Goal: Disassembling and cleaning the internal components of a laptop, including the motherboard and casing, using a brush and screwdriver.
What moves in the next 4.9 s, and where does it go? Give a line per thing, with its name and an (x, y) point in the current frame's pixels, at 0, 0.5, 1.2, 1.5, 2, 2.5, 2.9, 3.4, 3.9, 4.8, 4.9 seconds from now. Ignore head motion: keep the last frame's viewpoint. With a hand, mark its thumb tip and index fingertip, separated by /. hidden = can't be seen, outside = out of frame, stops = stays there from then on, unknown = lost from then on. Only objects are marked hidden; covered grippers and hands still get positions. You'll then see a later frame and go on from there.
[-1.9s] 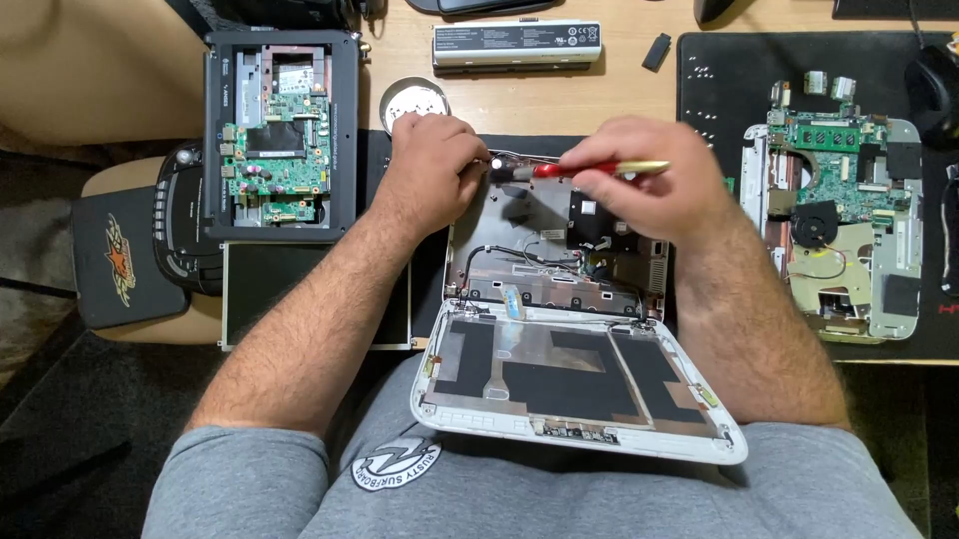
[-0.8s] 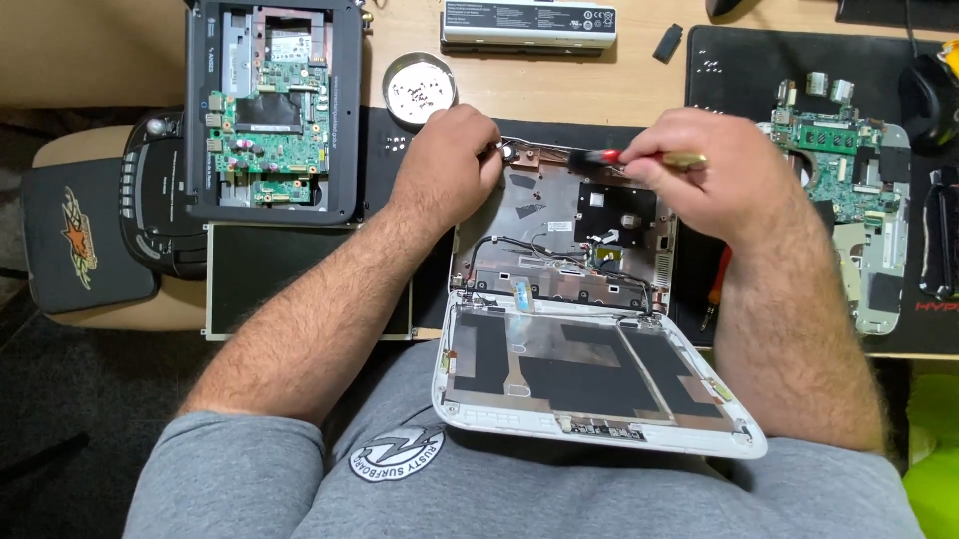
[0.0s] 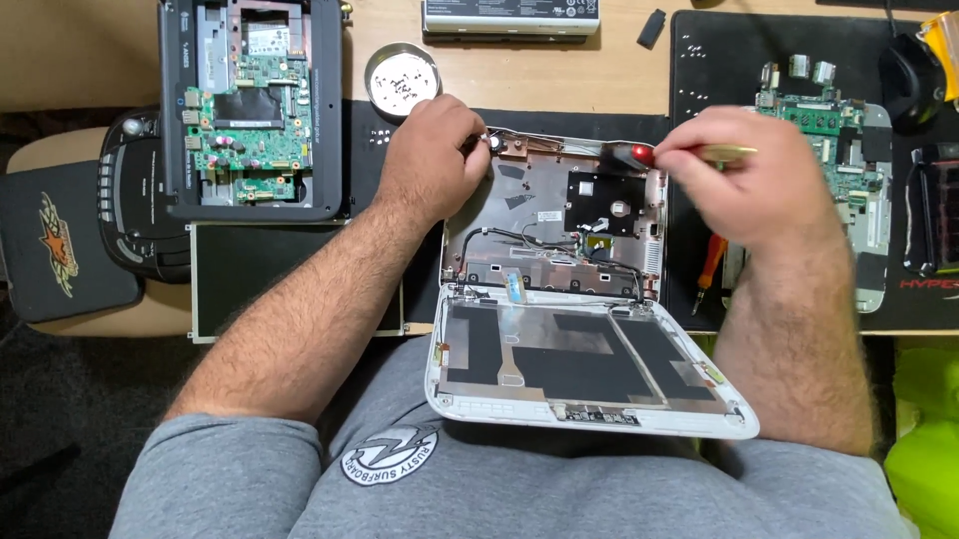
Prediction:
red-handled paintbrush: (667, 154) (658, 196) (652, 190) (601, 200) (559, 216) (552, 226) (615, 225) (642, 224) (647, 199) (638, 239) (626, 225)
right hand: (664, 154)/(655, 156) (660, 189)/(643, 200) (654, 200)/(639, 194) (606, 206)/(591, 207) (553, 214)/(555, 228) (548, 227)/(547, 234) (591, 220)/(611, 241) (633, 214)/(633, 225) (646, 211)/(636, 211) (637, 232)/(626, 248) (627, 221)/(621, 231)

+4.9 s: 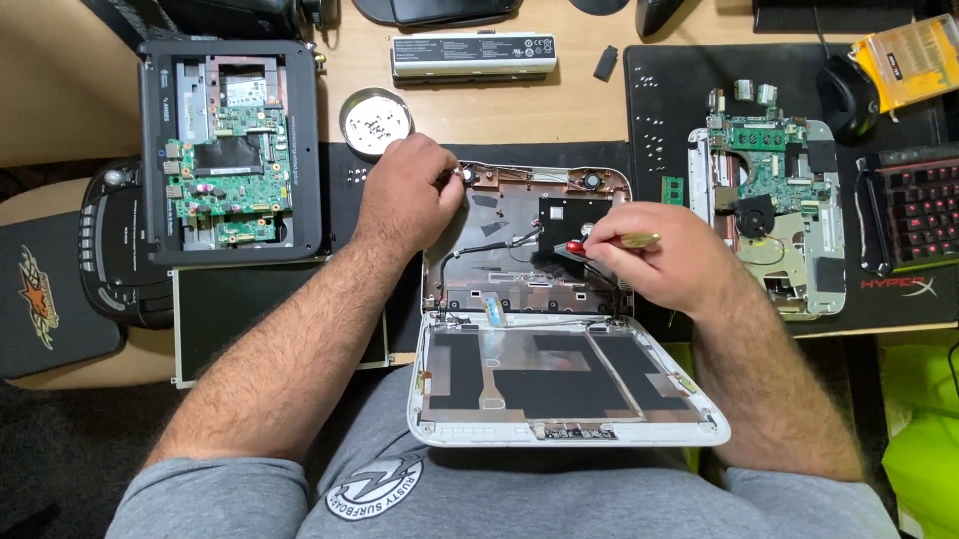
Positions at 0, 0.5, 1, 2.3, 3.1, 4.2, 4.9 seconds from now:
red-handled paintbrush: (593, 247) (673, 231) (639, 249) (679, 232) (665, 213) (647, 242) (649, 224)
right hand: (593, 243)/(589, 252) (673, 224)/(666, 238) (632, 250)/(628, 260) (673, 233)/(668, 243) (673, 232)/(667, 212) (642, 238)/(642, 248) (650, 224)/(641, 239)

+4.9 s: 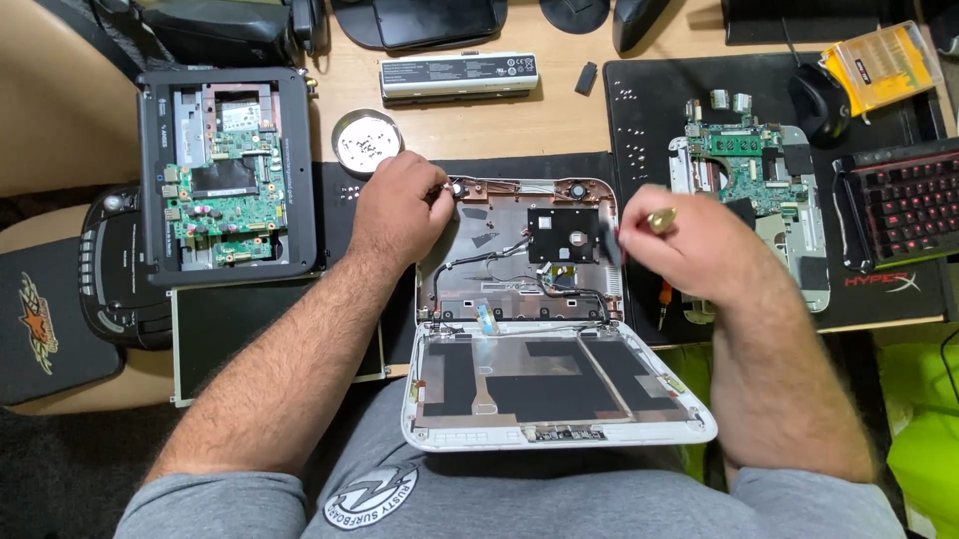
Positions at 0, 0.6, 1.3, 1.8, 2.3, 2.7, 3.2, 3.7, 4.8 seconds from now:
red-handled paintbrush: (632, 231) (630, 238) (626, 214) (617, 225) (655, 240) (659, 270) (662, 331) (658, 360) (594, 262)
white hinged laptop casing: (524, 326) (522, 327) (524, 327) (524, 329) (523, 325) (520, 325) (523, 333) (517, 333) (510, 216)
left hand: (447, 188)/(444, 185) (449, 188)/(444, 184) (448, 188)/(444, 185) (448, 188)/(444, 185) (447, 189)/(444, 184) (449, 192)/(443, 191) (457, 215)/(437, 163) (418, 239)/(435, 220) (405, 132)/(410, 93)
right hand: (633, 230)/(625, 245) (629, 233)/(622, 250) (622, 224)/(622, 221) (615, 233)/(610, 233) (652, 249)/(639, 242) (656, 336)/(638, 298) (659, 415)/(642, 351) (662, 444)/(652, 385) (579, 323)/(576, 285)

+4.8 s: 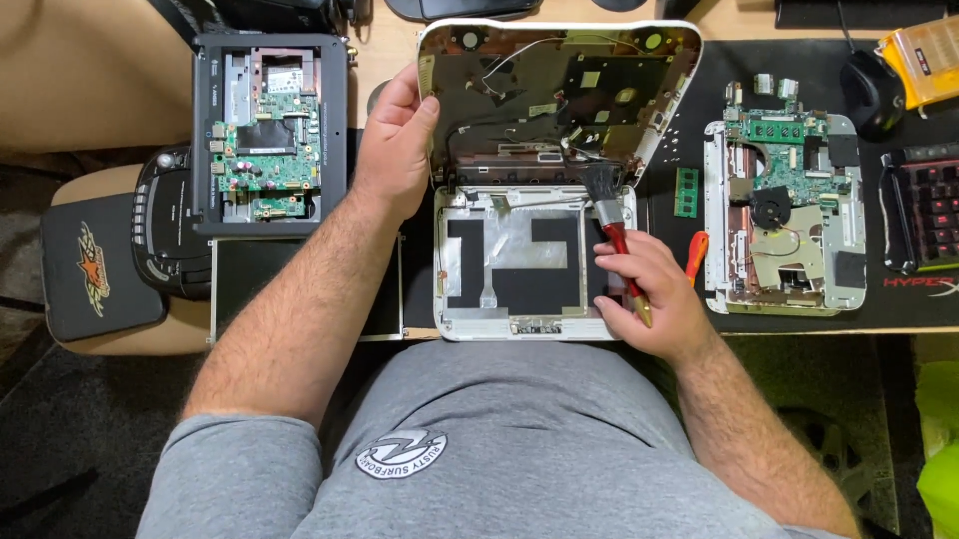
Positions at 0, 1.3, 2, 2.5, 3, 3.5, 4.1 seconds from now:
red-handled paintbrush: (617, 240) (481, 254) (506, 241) (497, 239) (495, 295) (492, 309) (523, 300)
left hand: (439, 97)/(446, 59) (449, 322)/(435, 306) (452, 323)/(439, 306) (449, 318)/(435, 305) (450, 325)/(431, 282) (447, 328)/(433, 288) (455, 330)/(436, 300)
right hand: (598, 301)/(597, 262) (481, 283)/(471, 271) (502, 268)/(496, 255) (493, 269)/(488, 259) (508, 304)/(502, 306) (501, 319)/(502, 321) (530, 313)/(522, 313)

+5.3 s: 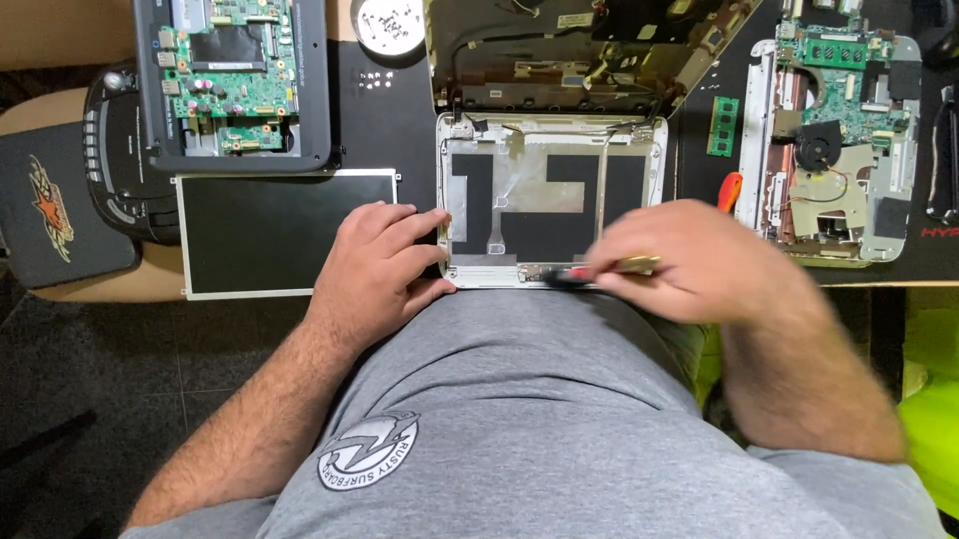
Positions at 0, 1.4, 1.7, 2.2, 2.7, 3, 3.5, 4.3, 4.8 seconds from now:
red-handled paintbrush: (596, 271) (637, 268) (681, 271) (696, 210) (712, 171) (705, 211) (732, 219) (776, 280) (684, 279)
right hand: (598, 279)/(600, 286) (644, 280)/(610, 283) (688, 285)/(659, 279) (692, 214)/(686, 226) (710, 182)/(703, 182) (698, 214)/(689, 225) (730, 222)/(714, 226) (746, 267)/(759, 294) (659, 288)/(647, 238)

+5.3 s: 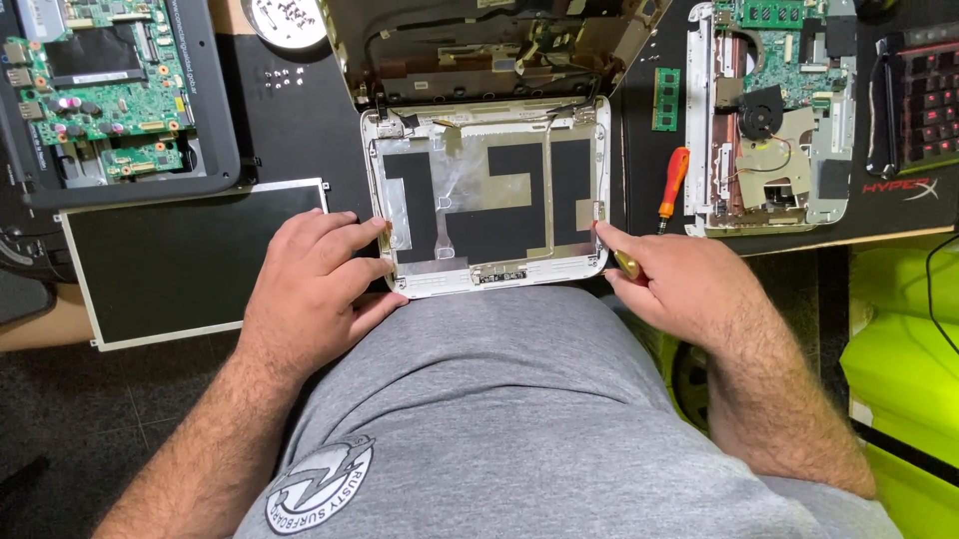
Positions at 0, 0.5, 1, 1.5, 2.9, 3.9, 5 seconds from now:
red-handled paintbrush: (629, 268) (644, 258) (669, 163) (561, 161) (473, 144) (690, 151) (572, 160)
right hand: (609, 279)/(595, 225) (614, 270)/(595, 240) (662, 195)/(650, 170) (552, 191)/(544, 165) (470, 169)/(455, 162) (696, 163)/(685, 169) (563, 168)/(556, 177)

